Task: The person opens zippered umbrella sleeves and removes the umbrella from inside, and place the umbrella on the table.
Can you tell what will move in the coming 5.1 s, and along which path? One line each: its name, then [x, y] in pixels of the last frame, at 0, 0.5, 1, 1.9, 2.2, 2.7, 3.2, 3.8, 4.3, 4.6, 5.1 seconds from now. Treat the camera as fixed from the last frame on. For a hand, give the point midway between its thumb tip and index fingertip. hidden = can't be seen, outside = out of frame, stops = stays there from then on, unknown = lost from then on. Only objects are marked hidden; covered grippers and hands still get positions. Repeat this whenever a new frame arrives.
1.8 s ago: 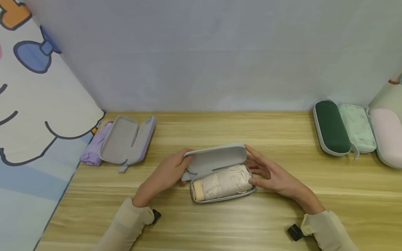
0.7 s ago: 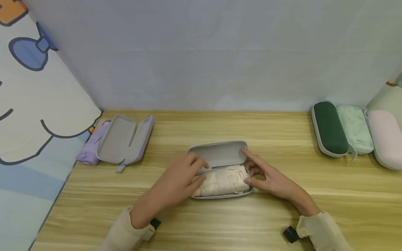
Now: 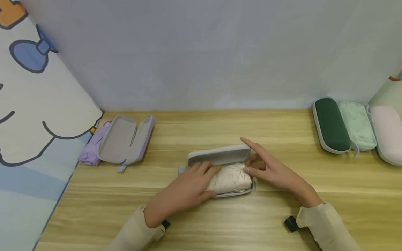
cream zippered case with grey lining: [220, 169] [220, 166] [220, 165] [220, 170] [220, 168] [219, 168] [219, 167] [219, 168] [219, 167] [219, 168] [228, 181]
cream folded umbrella: [222, 180] [223, 180] [224, 180] [214, 165] [197, 153] [168, 137] [167, 144] stops
left hand: [216, 177] [223, 176] [231, 175] [218, 159] [201, 144] [172, 127] [169, 135] [171, 134] [174, 132] [198, 145] [208, 160]
right hand: [239, 151] [236, 141] [236, 140] [234, 143] stops

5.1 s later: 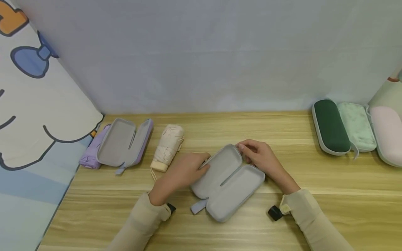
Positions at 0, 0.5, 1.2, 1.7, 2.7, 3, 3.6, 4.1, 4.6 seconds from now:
cream zippered case with grey lining: [227, 183] [221, 170] [211, 154] [206, 150] [206, 149] [204, 146] stops
dark green zippered case: [331, 127] [331, 127] [331, 127] [331, 127] [327, 128] [324, 128] [326, 128] [323, 128] [322, 128]
left hand: [208, 162] [200, 150] [188, 142] [184, 139] [185, 139] [182, 137] [182, 137] [175, 142] [174, 137]
right hand: [233, 146] [236, 141] [250, 133] [296, 126] [314, 129] [312, 129] stops

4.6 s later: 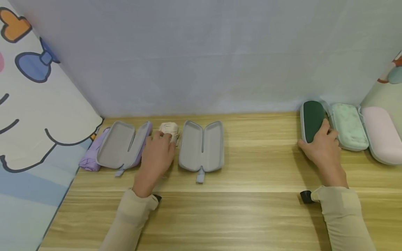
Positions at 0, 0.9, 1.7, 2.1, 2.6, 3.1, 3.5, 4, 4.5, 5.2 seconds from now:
cream zippered case with grey lining: [202, 146] [196, 141] stops
dark green zippered case: [315, 128] [311, 120] [285, 142] [270, 160] [259, 175] [237, 186] [236, 191] [236, 197] [243, 207] [240, 206]
left hand: [173, 138] [176, 137] [203, 145] [220, 154] [218, 165] [211, 181] [210, 188] [217, 193] [228, 198] [225, 197]
right hand: [305, 129] [309, 120] [290, 145] [279, 160] [268, 174] [250, 181] [250, 186] [256, 179] [256, 181] [260, 182]

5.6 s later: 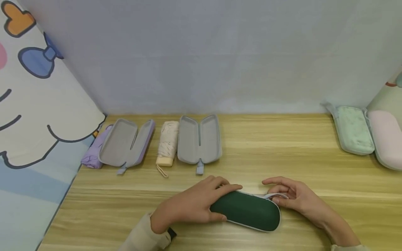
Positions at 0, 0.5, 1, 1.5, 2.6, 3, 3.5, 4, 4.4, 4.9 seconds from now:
dark green zippered case: [244, 210] [244, 209] [244, 209] [244, 210] [243, 207] [241, 203] [237, 199] [235, 197] stops
left hand: [230, 197] [235, 202] [235, 203] [234, 203] [233, 200] [231, 197] [226, 193] stops

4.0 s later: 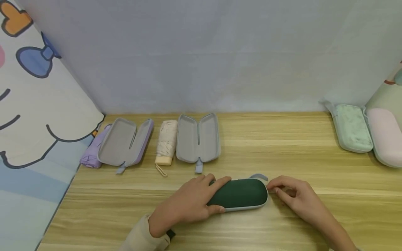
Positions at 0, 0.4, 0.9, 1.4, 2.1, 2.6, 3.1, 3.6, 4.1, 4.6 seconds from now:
right hand: [263, 185] [260, 182] [259, 185] [259, 186] [259, 184] [262, 191] [264, 205] [257, 216] [243, 218] [228, 217]

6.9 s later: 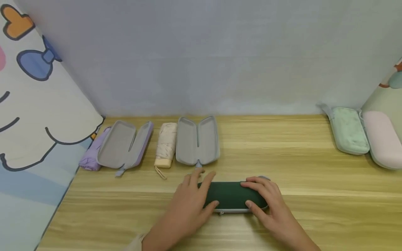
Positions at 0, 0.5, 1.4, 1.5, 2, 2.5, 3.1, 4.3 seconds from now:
left hand: [213, 185] [214, 220] [226, 211] [225, 212] [222, 212] [220, 211] [213, 211] [195, 211]

